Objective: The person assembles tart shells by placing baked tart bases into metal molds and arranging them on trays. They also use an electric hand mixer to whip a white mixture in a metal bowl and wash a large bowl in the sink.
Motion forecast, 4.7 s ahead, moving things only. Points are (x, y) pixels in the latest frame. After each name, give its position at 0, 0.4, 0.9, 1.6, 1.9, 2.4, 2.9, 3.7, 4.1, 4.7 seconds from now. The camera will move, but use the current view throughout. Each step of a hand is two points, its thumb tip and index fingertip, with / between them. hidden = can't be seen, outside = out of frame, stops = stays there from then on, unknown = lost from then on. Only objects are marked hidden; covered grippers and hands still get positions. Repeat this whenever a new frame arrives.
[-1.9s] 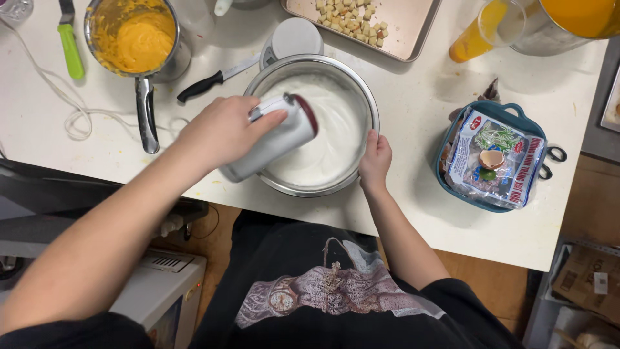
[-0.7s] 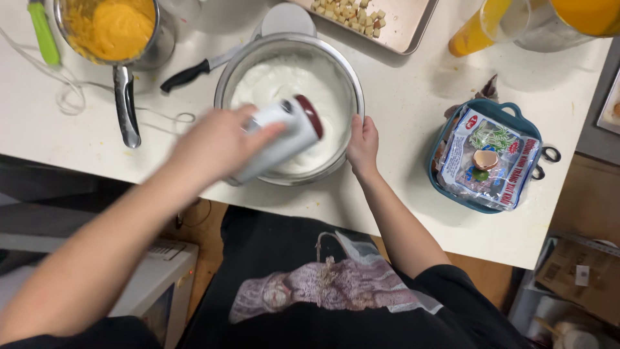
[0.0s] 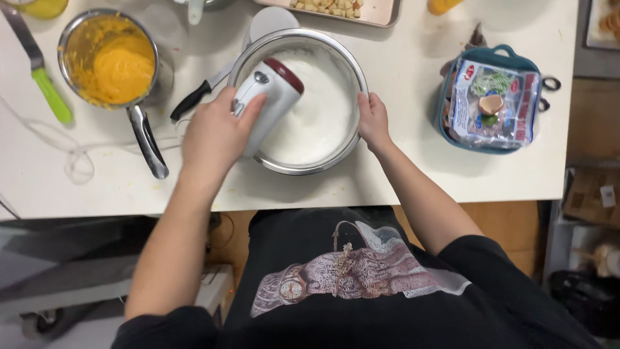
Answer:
white and red electric hand mixer: (264, 105) (265, 104) (292, 74) (276, 94) (267, 130) (322, 102) (282, 124) (263, 73) (326, 71) (322, 81)
left hand: (266, 96)/(240, 101) (266, 102)/(248, 99) (295, 66)/(272, 71) (280, 89)/(254, 96) (275, 125)/(256, 136) (325, 110)/(303, 116) (287, 100)/(250, 116) (257, 52)/(228, 68) (330, 60)/(307, 74) (321, 75)/(304, 87)

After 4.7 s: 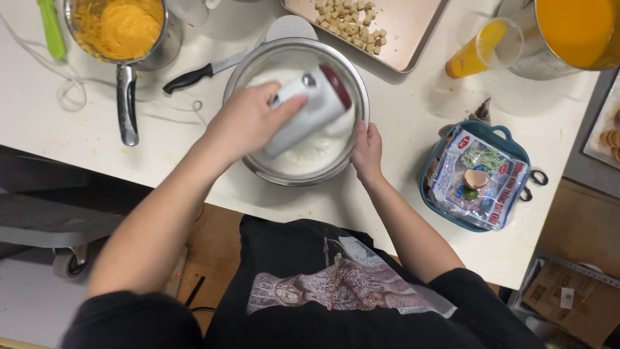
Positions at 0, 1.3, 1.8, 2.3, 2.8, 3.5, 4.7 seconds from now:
white and red electric hand mixer: (304, 110) (266, 124) (260, 165) (235, 171) (217, 167) (265, 127) (268, 176)
metal mixing bowl of white mixture: (296, 111) (297, 115) (295, 119) (290, 134) (285, 134) stops
left hand: (302, 104)/(287, 109) (265, 120)/(236, 123) (267, 162)/(235, 162) (240, 170)/(206, 172) (222, 158)/(187, 158) (278, 132)/(242, 129) (272, 176)/(244, 176)
right hand: (362, 122)/(355, 133) (362, 121)/(357, 132) (361, 127)/(356, 140) (355, 133)/(352, 147) (350, 135)/(348, 152) stops

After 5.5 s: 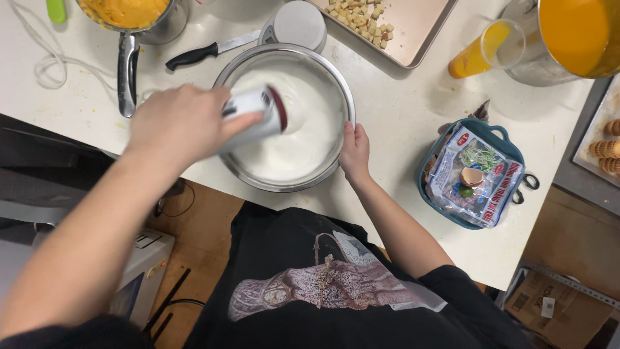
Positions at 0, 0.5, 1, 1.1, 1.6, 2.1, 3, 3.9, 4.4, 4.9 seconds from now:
white and red electric hand mixer: (244, 118) (250, 137) (305, 89) (309, 104) (258, 74) (237, 93) (240, 124) (258, 78) (256, 97) (300, 92)
left hand: (257, 121)/(216, 111) (259, 127)/(227, 128) (314, 80)/(279, 83) (318, 105)/(288, 106) (268, 64)/(235, 65) (247, 90)/(216, 89) (236, 133)/(215, 121) (258, 71)/(231, 60) (256, 101)/(226, 84) (308, 78)/(280, 74)
right hand: (348, 123)/(343, 136) (351, 119)/(348, 134) (351, 118)/(347, 132) (351, 118)/(343, 123) (350, 116)/(343, 128) (349, 120)/(344, 134) (351, 143)/(339, 152) (350, 146)/(337, 154) (348, 145)/(336, 154) (352, 135)/(339, 144)

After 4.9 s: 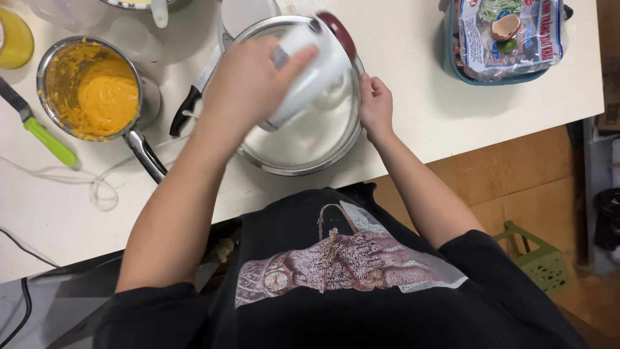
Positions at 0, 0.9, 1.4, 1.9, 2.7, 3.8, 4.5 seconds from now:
white and red electric hand mixer: (308, 71) (297, 95) (295, 83) (294, 55) (263, 60) (288, 127) (285, 156)
metal mixing bowl of white mixture: (293, 95) (290, 96) (289, 95) (291, 94) (292, 96) (269, 110) (269, 110)
left hand: (310, 52)/(278, 68) (298, 98)/(270, 108) (287, 83)/(268, 96) (292, 51)/(268, 65) (264, 70)/(233, 72) (284, 178)/(286, 146) (233, 183)/(241, 178)
right hand: (365, 76)/(357, 93) (369, 75)/(357, 92) (370, 74)/(355, 88) (371, 76)/(356, 89) (369, 76)/(356, 91) (304, 146)/(302, 130) (310, 176)/(302, 159)

